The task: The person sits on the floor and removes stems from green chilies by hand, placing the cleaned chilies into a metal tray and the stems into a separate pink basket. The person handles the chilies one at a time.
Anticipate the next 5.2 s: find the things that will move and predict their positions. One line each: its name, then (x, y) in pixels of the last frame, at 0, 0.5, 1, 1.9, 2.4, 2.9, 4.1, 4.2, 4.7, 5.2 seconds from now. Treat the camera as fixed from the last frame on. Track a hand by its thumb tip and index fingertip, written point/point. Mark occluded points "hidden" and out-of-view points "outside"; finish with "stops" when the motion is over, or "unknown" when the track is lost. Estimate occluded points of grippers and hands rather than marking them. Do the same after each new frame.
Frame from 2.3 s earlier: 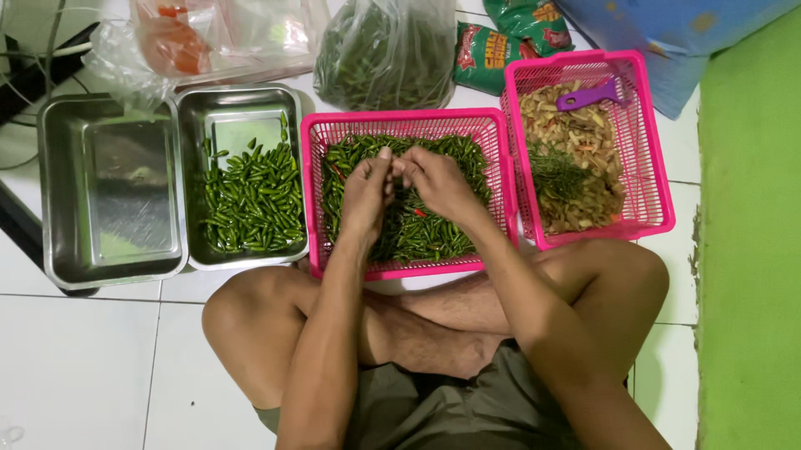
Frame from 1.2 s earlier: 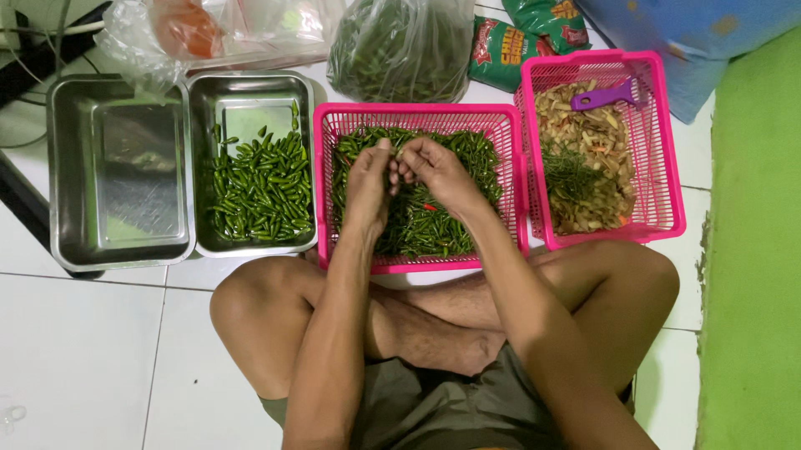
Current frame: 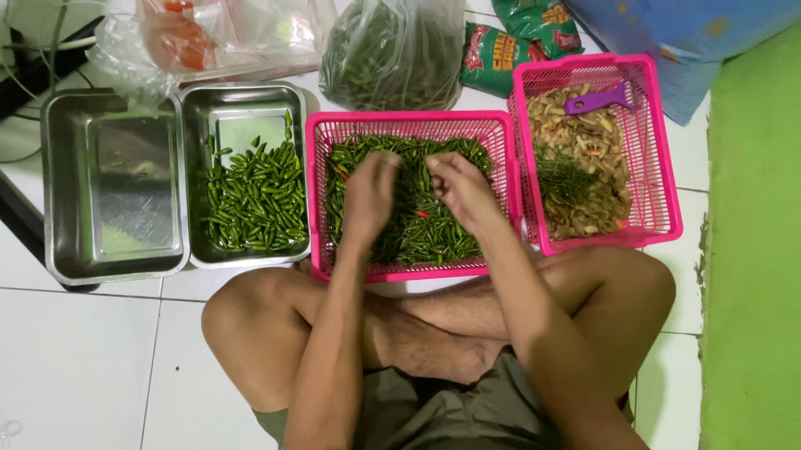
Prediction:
small red chili: (423, 214) (423, 214) (423, 214) (440, 195) (450, 184) (452, 198) hidden hidden hidden (407, 189)
handful of green chilies: hidden (365, 173) (406, 181) (400, 183) hidden hidden (425, 200) (433, 203) (421, 200) (409, 197)
left hand: (407, 163)/(410, 157) (349, 147)/(363, 152) (433, 166)/(430, 163) (395, 157)/(403, 168) (454, 192)/(457, 183) (452, 206)/(452, 202) (451, 196)/(450, 193) (458, 208)/(459, 193) (439, 178)/(448, 180) (403, 162)/(420, 177)
right hand: (432, 159)/(433, 157) (394, 155)/(391, 150) (437, 184)/(434, 186) (446, 199)/(452, 187) (463, 181)/(463, 184) (459, 193)/(465, 195) (480, 194)/(469, 173) (470, 195)/(463, 179) (473, 203)/(467, 200) (455, 234)/(467, 227)

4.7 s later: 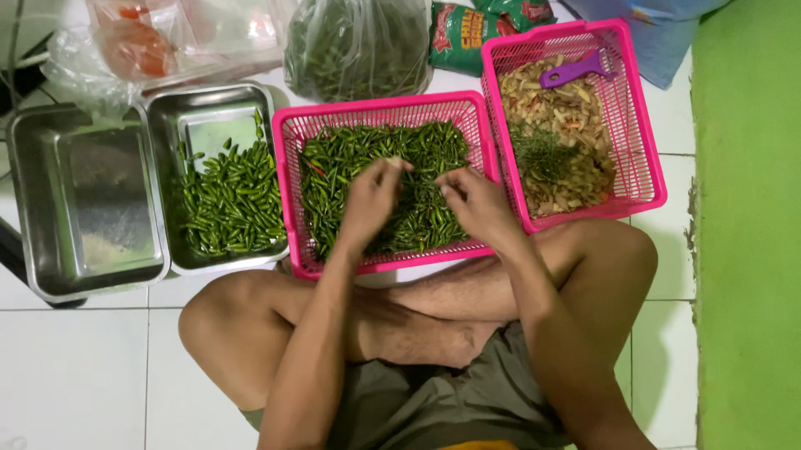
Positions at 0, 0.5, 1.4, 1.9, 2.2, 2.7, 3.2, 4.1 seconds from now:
handful of green chilies: (390, 190) (376, 188) (404, 203) (378, 187) (363, 178) (389, 188) (406, 193) hidden
left hand: (404, 166)/(414, 167) (366, 153)/(385, 167) (414, 173)/(422, 167) (428, 188)/(427, 184) (355, 148)/(370, 156) (392, 158)/(401, 175) (429, 193)/(431, 187) (431, 196)/(436, 201)
right hand: (442, 189)/(437, 187) (432, 221)/(444, 213) (430, 180)/(424, 165) (446, 167)/(437, 166) (449, 180)/(453, 170) (445, 195)/(441, 185) (432, 179)/(435, 156) (436, 182)/(433, 185)

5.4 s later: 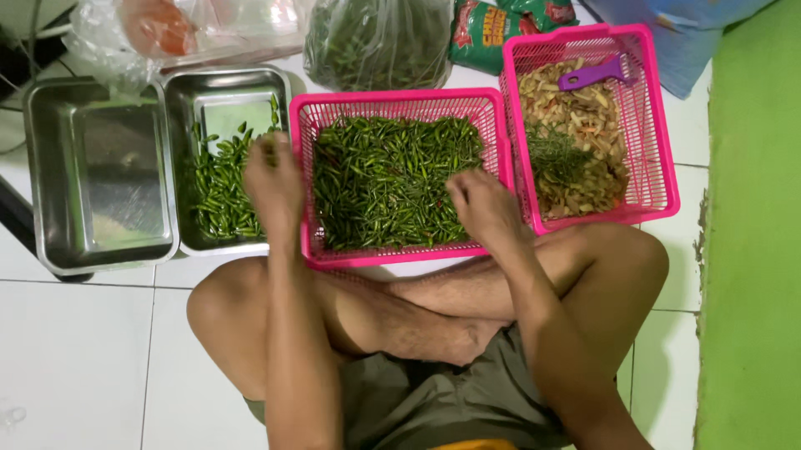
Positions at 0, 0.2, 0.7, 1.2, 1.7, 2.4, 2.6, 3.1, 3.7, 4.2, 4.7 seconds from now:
handful of green chilies: (269, 153) (246, 146) hidden hidden hidden hidden hidden hidden hidden hidden hidden
handful of green chilies: hidden hidden hidden (312, 172) (385, 183) (381, 174) (380, 171) (398, 181) (402, 186) (411, 188) (397, 185)
left hand: (296, 141)/(300, 154) (254, 147)/(248, 144) (429, 201)/(425, 183) (297, 158)/(304, 143) (390, 173)/(397, 165) (430, 191)/(424, 186) (404, 160)/(401, 165) (393, 160)/(404, 166) (414, 174)/(424, 174) (417, 161)/(428, 173) (394, 165)/(404, 164)
right hand: (450, 186)/(450, 179) (430, 212)/(436, 205) (432, 180)/(434, 178) (362, 160)/(355, 157) (427, 188)/(425, 175) (445, 178)/(439, 174) (440, 173)/(429, 169) (474, 164)/(475, 156) (450, 189)/(441, 181) (445, 180)/(440, 181) (460, 169)/(460, 155)

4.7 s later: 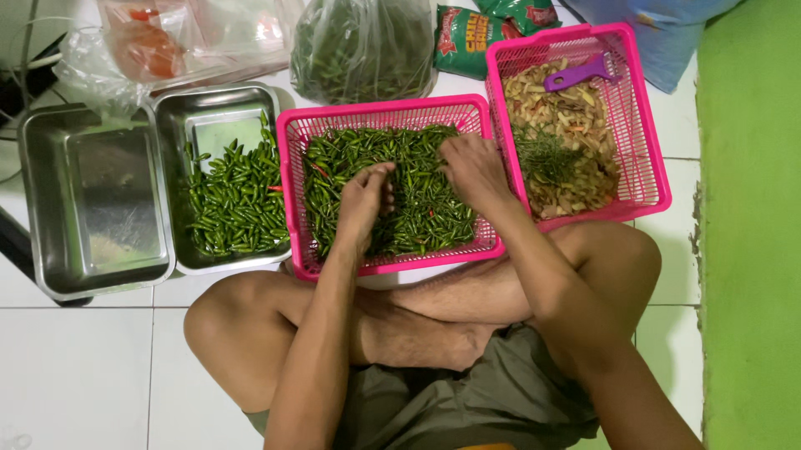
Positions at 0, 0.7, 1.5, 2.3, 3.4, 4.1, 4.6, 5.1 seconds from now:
handful of green chilies: (384, 193) (378, 184) hidden (389, 186) hidden (378, 180) (371, 183) (364, 186)
left hand: (379, 173)/(390, 171) (400, 165)/(404, 174) (402, 172)/(408, 183) (389, 161)/(400, 171) (420, 192)/(415, 172) (401, 170)/(408, 174) (382, 176)/(394, 175) (359, 155)/(373, 165)
right hand: (448, 173)/(446, 159) (417, 189)/(413, 177) (417, 182)/(422, 185) (435, 163)/(423, 166) (422, 175)/(420, 166) (464, 151)/(456, 151) (431, 187)/(440, 180) (434, 162)/(429, 157)

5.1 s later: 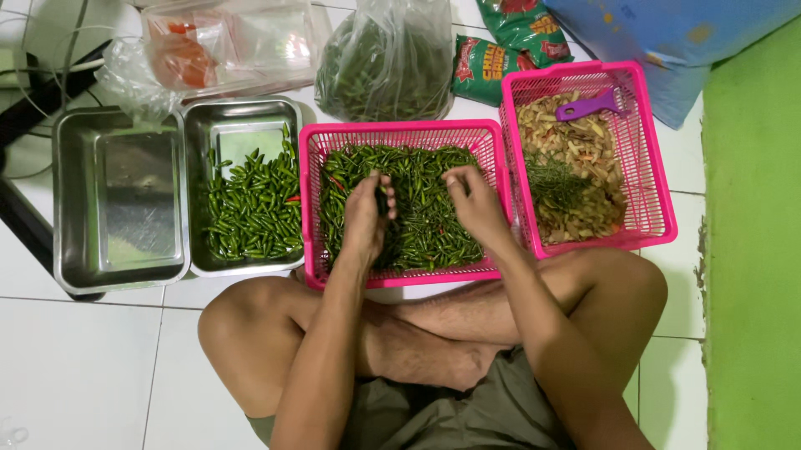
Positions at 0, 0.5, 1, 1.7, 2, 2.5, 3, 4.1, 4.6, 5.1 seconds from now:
handful of green chilies: (380, 199) (409, 208) (389, 202) (361, 194) (386, 199) (364, 201) (340, 204) hidden hidden hidden
left hand: (379, 168)/(390, 179) (437, 199)/(436, 195) (432, 208)/(427, 201) (339, 168)/(361, 173) (375, 176)/(389, 184) (436, 205)/(433, 200) (333, 181)/(345, 184) (423, 211)/(429, 199) (402, 196)/(408, 188) (412, 206)/(412, 199)
right hand: (450, 180)/(445, 175) (442, 195)/(443, 188) (438, 197)/(438, 197) (467, 178)/(458, 181) (423, 199)/(426, 192) (440, 189)/(438, 195) (461, 188)/(451, 194) (498, 180)/(494, 173) (405, 246)/(404, 246) (430, 240)/(426, 213)

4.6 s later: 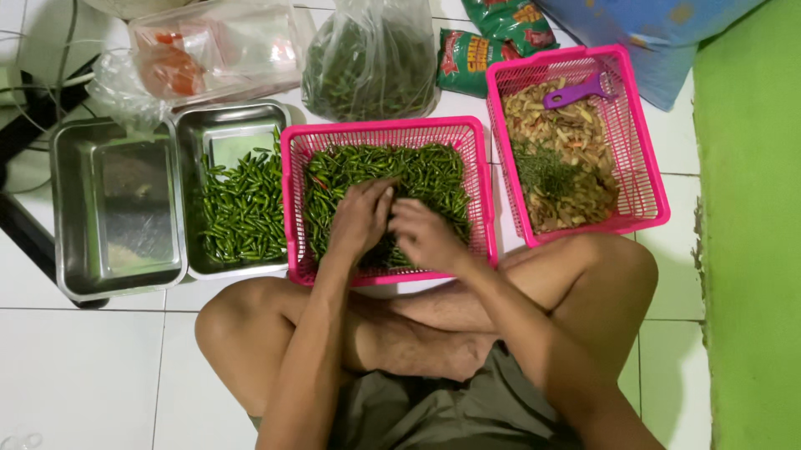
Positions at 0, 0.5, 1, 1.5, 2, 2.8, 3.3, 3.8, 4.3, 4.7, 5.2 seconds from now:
handful of green chilies: hidden hidden (383, 210) (395, 210) (391, 210) (370, 205) (407, 213) (387, 207) (386, 209) (406, 215) (376, 208)
left hand: (390, 194)/(396, 186) (400, 204)/(401, 197) (397, 202)/(402, 190) (410, 202)/(415, 186) (417, 198)/(416, 198) (367, 187)/(377, 180) (421, 209)/(416, 200) (391, 182)/(403, 188) (402, 195)/(409, 195) (425, 212)/(421, 206) (371, 189)/(384, 185)
right hand: (397, 244)/(396, 243) (422, 236)/(417, 211) (437, 202)/(435, 181) (436, 199)/(441, 167) (427, 204)/(423, 197) (429, 216)/(431, 208) (429, 202)/(427, 192) (446, 188)/(441, 185) (432, 192)/(430, 190) (426, 201)/(424, 195) (438, 215)/(440, 207)

